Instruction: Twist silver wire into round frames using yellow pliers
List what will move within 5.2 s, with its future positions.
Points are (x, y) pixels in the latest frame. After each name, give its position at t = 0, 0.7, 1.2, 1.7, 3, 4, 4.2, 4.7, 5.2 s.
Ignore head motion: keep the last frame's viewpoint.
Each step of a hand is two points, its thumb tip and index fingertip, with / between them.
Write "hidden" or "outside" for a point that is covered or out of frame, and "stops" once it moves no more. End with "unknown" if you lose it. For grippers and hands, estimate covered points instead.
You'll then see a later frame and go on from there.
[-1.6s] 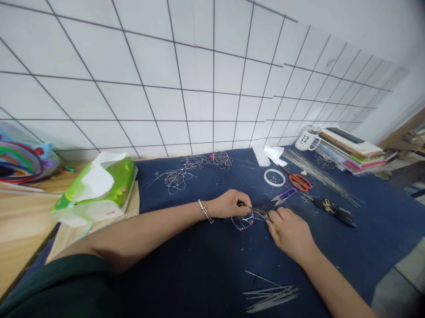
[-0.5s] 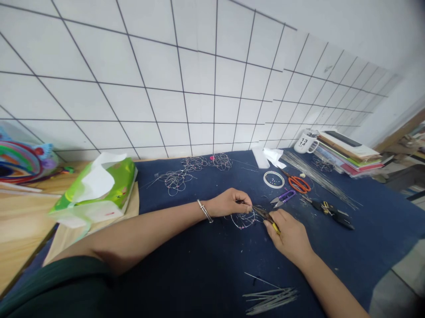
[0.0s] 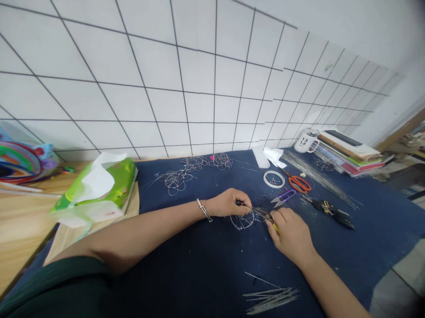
yellow-handled pliers: (268, 218) (266, 219) (267, 219) (268, 218) (268, 219) (279, 215) (283, 209) (266, 205) (268, 201)
right hand: (271, 222)/(272, 220) (269, 223)/(271, 223) (269, 223)/(272, 223) (269, 222)/(272, 222) (270, 222)/(272, 220) (280, 221)/(277, 218) (278, 215)/(277, 208) (261, 210)/(259, 209) (263, 205)/(262, 208)

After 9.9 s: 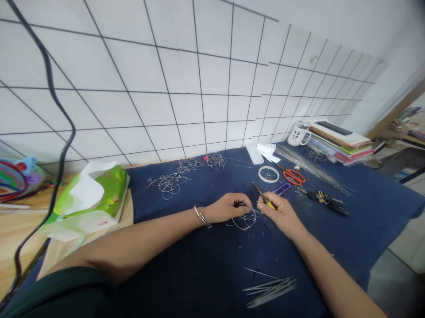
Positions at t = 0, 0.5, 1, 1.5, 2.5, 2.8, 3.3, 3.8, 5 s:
left hand: (251, 210)/(251, 210) (251, 211)/(251, 211) (249, 213)/(252, 212) (251, 218)/(252, 213) (251, 222)/(252, 214) (253, 219)/(253, 211) stops
right hand: (261, 205)/(262, 208) (259, 205)/(261, 207) (260, 205)/(261, 208) (260, 205)/(262, 209) (260, 205)/(262, 209) (261, 206)/(262, 209) (260, 213)/(262, 212) stops

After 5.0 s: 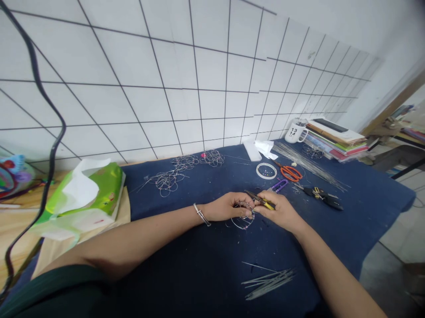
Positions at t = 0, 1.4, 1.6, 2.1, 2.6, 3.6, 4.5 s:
round silver wire frame: (243, 216) (242, 215) (242, 215) (241, 215) (241, 211) (242, 210) (239, 201)
left hand: (252, 214)/(256, 211) (252, 215)/(251, 210) (251, 215)/(253, 209) (251, 216)/(253, 204) (250, 209)/(250, 199) (251, 207)/(250, 201) (243, 194)/(244, 190)
right hand: (257, 208)/(258, 207) (256, 206)/(256, 208) (256, 204)/(257, 206) (257, 205)/(256, 206) (258, 206)/(258, 207) (257, 202)/(258, 204) (266, 203)/(265, 200)

